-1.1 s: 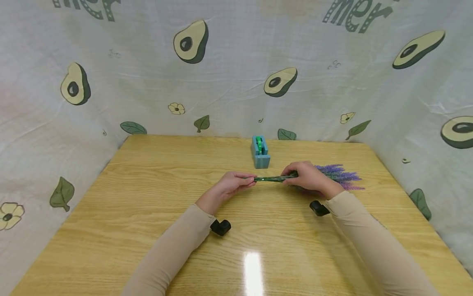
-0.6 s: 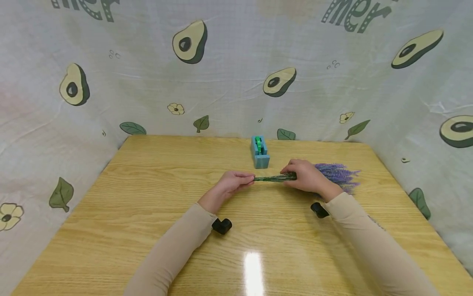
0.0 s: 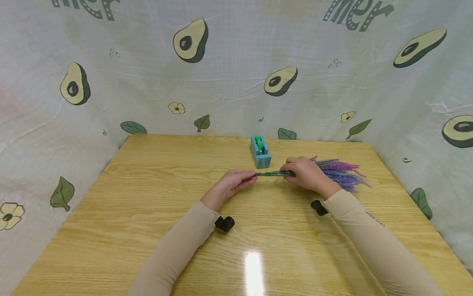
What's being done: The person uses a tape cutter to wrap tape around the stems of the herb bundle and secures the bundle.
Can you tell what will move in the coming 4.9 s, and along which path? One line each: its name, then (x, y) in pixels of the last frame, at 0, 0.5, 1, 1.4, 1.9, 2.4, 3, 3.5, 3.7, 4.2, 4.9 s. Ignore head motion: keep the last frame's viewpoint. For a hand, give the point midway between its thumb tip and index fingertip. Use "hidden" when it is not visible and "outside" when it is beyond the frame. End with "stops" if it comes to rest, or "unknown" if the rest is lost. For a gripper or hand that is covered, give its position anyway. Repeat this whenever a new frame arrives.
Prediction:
purple lavender bundle: (322, 173) (316, 170) (316, 172) (309, 173) (308, 173) (315, 179) (317, 172) (315, 172) (314, 171) (311, 169) (309, 170)
right hand: (284, 178) (281, 178) (278, 178) (273, 177) (274, 181) (274, 183) (276, 179) (276, 178) (277, 178) (275, 176) (270, 175)

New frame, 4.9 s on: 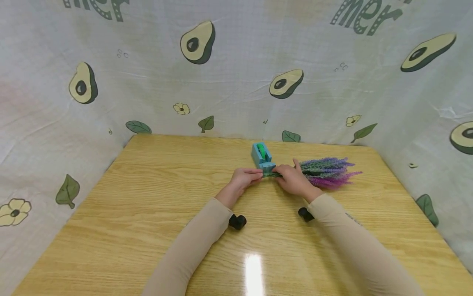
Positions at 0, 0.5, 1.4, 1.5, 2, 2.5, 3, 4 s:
purple lavender bundle: (313, 173) (313, 175) (314, 176) (314, 176) (313, 178) (314, 179) (315, 181) (321, 195)
left hand: (264, 174) (266, 169) (265, 172) (264, 173) (267, 182) (265, 184) (260, 183) (263, 195)
right hand: (274, 177) (269, 173) (271, 178) (270, 178) (271, 182) (269, 178) (268, 188) (271, 198)

